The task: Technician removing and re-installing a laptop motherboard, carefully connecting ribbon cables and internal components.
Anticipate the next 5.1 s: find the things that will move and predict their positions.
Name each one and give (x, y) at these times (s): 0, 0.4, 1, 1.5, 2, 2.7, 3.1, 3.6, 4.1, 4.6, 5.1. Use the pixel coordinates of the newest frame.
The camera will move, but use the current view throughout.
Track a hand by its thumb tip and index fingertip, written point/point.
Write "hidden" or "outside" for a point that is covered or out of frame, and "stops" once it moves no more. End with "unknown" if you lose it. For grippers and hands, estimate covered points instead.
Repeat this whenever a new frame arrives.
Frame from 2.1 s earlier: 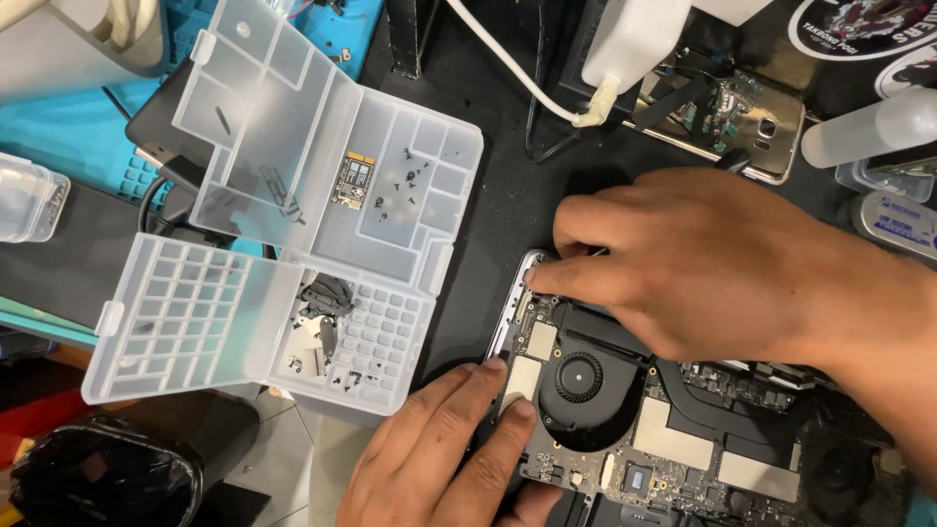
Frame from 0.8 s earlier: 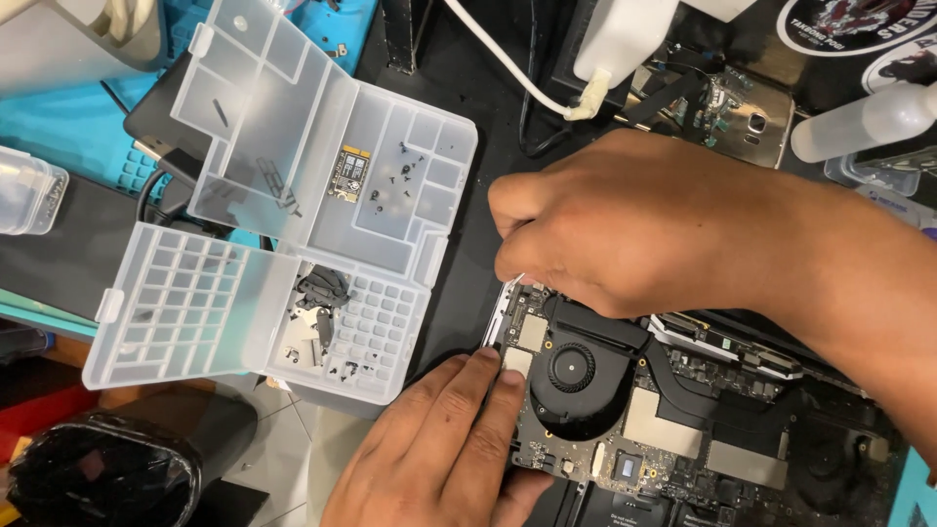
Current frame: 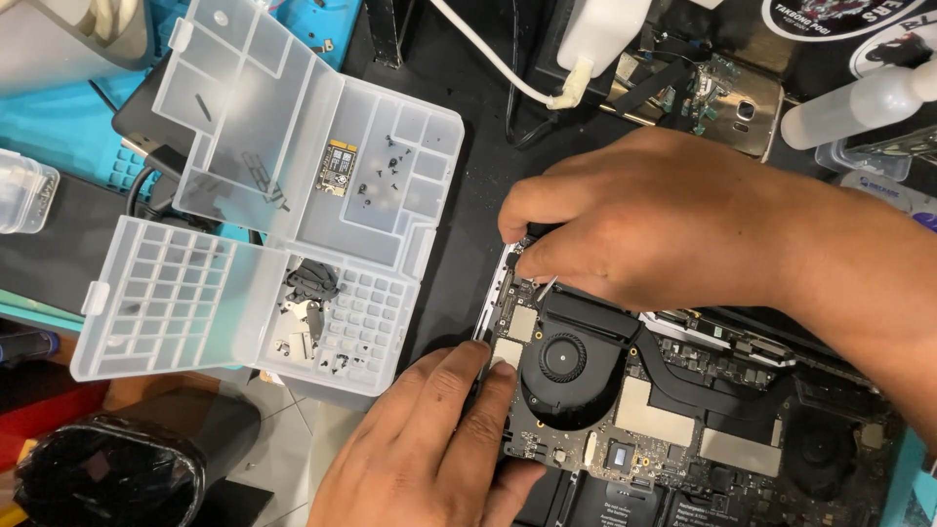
laptop motherboard with heat pipe: (698, 436) (700, 435) (701, 428) (722, 435) (706, 425) (686, 420) (701, 427) (711, 431) (716, 436) (723, 446) (723, 446)
thin metal tweezers: (546, 288) (536, 284) (531, 272) (607, 250) (901, 390) (851, 370) (889, 420) (854, 384) (683, 329) (520, 285) (517, 291)
left hand: (550, 458)/(505, 363) (550, 458)/(506, 364) (543, 436)/(508, 353) (556, 454)/(516, 357) (536, 454)/(513, 363) (539, 447)/(513, 370) (546, 448)/(523, 379) (553, 451)/(527, 396) (552, 463)/(528, 399) stops
right hand: (559, 258)/(532, 276) (542, 262)/(524, 263) (541, 269)/(520, 264) (630, 237)/(591, 229) (876, 403)/(881, 353) (833, 380)/(813, 371) (869, 430)/(847, 392) (824, 402)/(821, 352) (693, 384)/(677, 347) (592, 251)/(562, 269) (569, 246)/(539, 254)

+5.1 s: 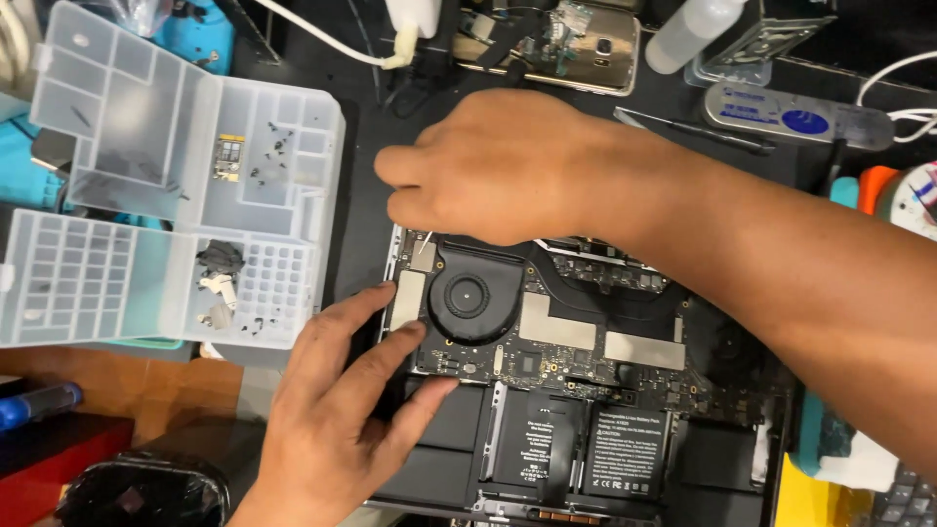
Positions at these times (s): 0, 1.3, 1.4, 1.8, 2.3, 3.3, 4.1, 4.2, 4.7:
laptop motherboard with heat pipe: (600, 338) (601, 337) (604, 337) (606, 335) (616, 348) (639, 379) (625, 360) (616, 361) (633, 374)
thin metal tweezers: (425, 242) (393, 208) (388, 199) (465, 145) (721, 251) (725, 299) (749, 326) (752, 329) (768, 347)
left hand: (448, 381)/(418, 330) (449, 383)/(414, 335) (448, 385)/(413, 335) (447, 387)/(411, 338) (443, 409)/(405, 345) (359, 473)/(335, 374) (425, 444)/(373, 362) (419, 452)/(361, 356) (372, 347)/(408, 320)
right hand: (465, 192)/(437, 204) (432, 190)/(409, 236) (431, 189)/(407, 233) (482, 151)/(484, 173) (714, 278)/(703, 277) (701, 265)/(681, 299) (720, 272)/(721, 300) (760, 301)/(732, 284) (730, 319)/(755, 311)

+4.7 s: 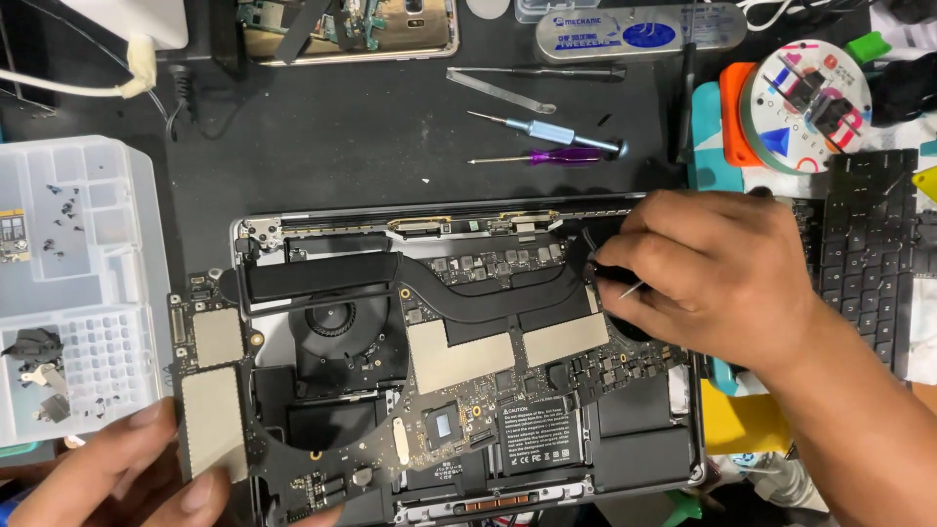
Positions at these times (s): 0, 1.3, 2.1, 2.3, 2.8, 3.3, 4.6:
laptop motherboard with heat pipe: (517, 347) (494, 336) (488, 336) (490, 334) (484, 333) (477, 336) (435, 341)
thin metal tweezers: (631, 290) (631, 304) (637, 303) (636, 305) (628, 295) (586, 268) (270, 241)
left hand: (204, 401)/(263, 355) (310, 457)/(219, 401) (308, 455)/(229, 401) (313, 451)/(236, 397) (320, 442)/(250, 402) (319, 440)/(255, 403) (306, 440)/(256, 390)
right hand: (592, 269)/(613, 256) (583, 253)/(612, 255) (590, 271)/(601, 262) (589, 272)/(596, 262) (573, 286)/(580, 255) (553, 269)/(540, 248) (285, 250)/(246, 240)

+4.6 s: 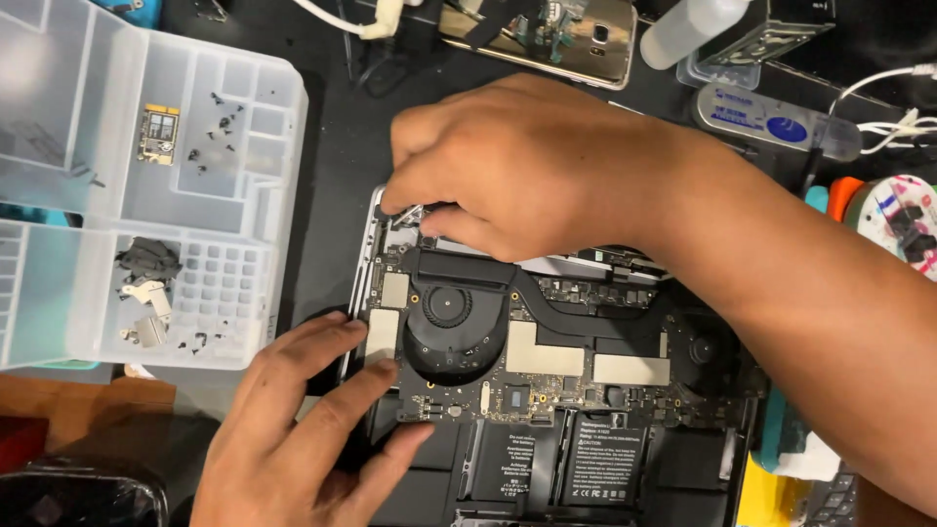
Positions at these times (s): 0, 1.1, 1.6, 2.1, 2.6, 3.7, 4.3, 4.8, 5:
thin metal tweezers: (420, 218) (409, 213) (409, 214) (401, 222) (396, 202) hidden hidden (744, 446) (737, 451)
left hand: (426, 430)/(390, 368) (416, 404)/(391, 345) (419, 408)/(394, 350) (421, 405)/(395, 355) (423, 402)/(393, 354) (419, 401)/(391, 340) (434, 408)/(406, 334) (419, 393)/(391, 325) (419, 388)/(389, 317)
right hand: (435, 231)/(395, 210) (426, 202)/(384, 212) (421, 217)/(393, 211) (410, 214)/(389, 211) (406, 209)/(397, 207) (774, 387)/(746, 322) (782, 495)/(771, 451) (709, 443)/(746, 421) (723, 435)/(747, 423)

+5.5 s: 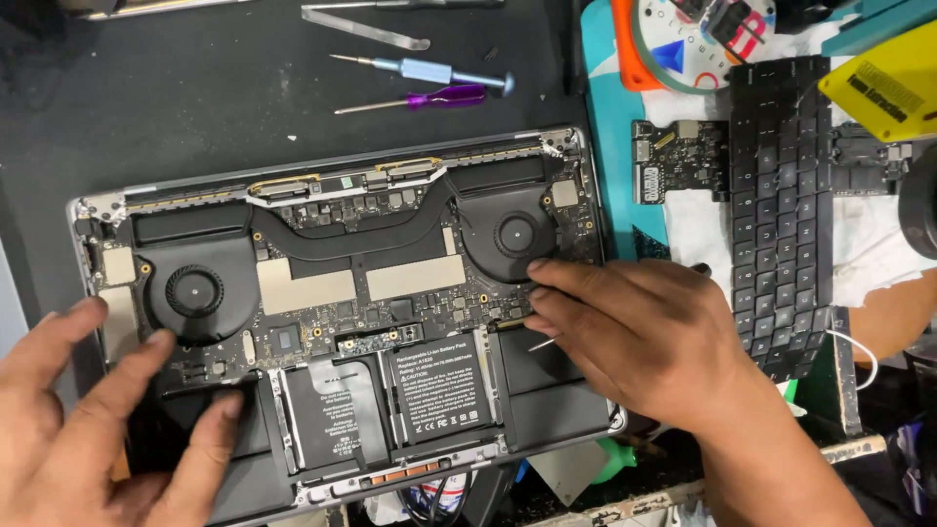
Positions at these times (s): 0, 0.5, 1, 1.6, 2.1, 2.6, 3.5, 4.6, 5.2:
laptop motherboard with heat pipe: (360, 284) (362, 283) (359, 282) (350, 290) (353, 290) (356, 290) (359, 284) (342, 293) (321, 305)
thin metal tweezers: (543, 344) (551, 356) (595, 233) (564, 195) (551, 180) (539, 186) (567, 316) (439, 420) (407, 440)
left hand: (225, 388)/(153, 335) (254, 369)/(249, 337) (249, 373)/(251, 343) (244, 376)/(238, 347) (244, 375)/(240, 355) (250, 370)/(246, 351) (246, 382)/(216, 337) (238, 382)/(214, 343) (230, 390)/(199, 347)
right hand: (531, 315)/(544, 304) (531, 318)/(546, 308) (579, 243)/(584, 217) (560, 230)/(580, 242) (556, 221)/(577, 244) (563, 223)/(577, 237) (594, 322)/(587, 304) (427, 360)/(417, 350) (443, 364)/(406, 367)

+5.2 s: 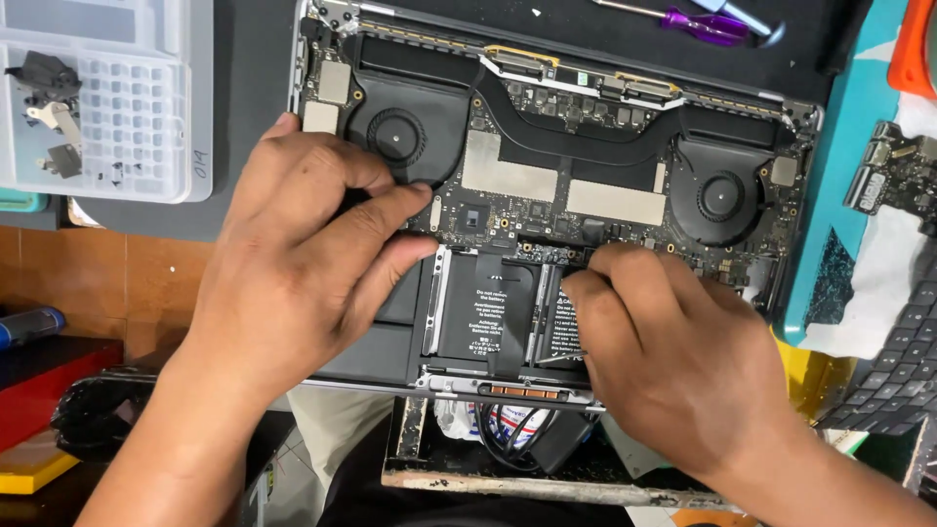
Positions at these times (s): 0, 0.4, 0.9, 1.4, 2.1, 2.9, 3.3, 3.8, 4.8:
thin metal tweezers: (564, 357) (590, 373) (602, 381) (768, 295) (574, 336) (508, 375) (511, 383) (549, 486) hidden
black ribbon cable: (517, 310) (517, 310) (517, 310) (517, 310) (517, 310) (515, 289) (518, 319) (497, 360) (487, 350)
left hand: (434, 246)/(419, 191) (434, 242)/(419, 191) (432, 242)/(421, 192) (436, 244)/(425, 198) (436, 244)/(424, 195) (432, 244)/(417, 190) (434, 243)/(419, 191) (436, 244)/(421, 190) (405, 239)/(405, 187)
right hand: (626, 295)/(584, 287) (583, 296)/(579, 280) (570, 308)/(585, 282) (776, 311)/(766, 252) (570, 308)/(567, 277) (483, 353)/(505, 289) (483, 383)/(510, 293) (494, 430)/(504, 340) (537, 409)/(495, 321)

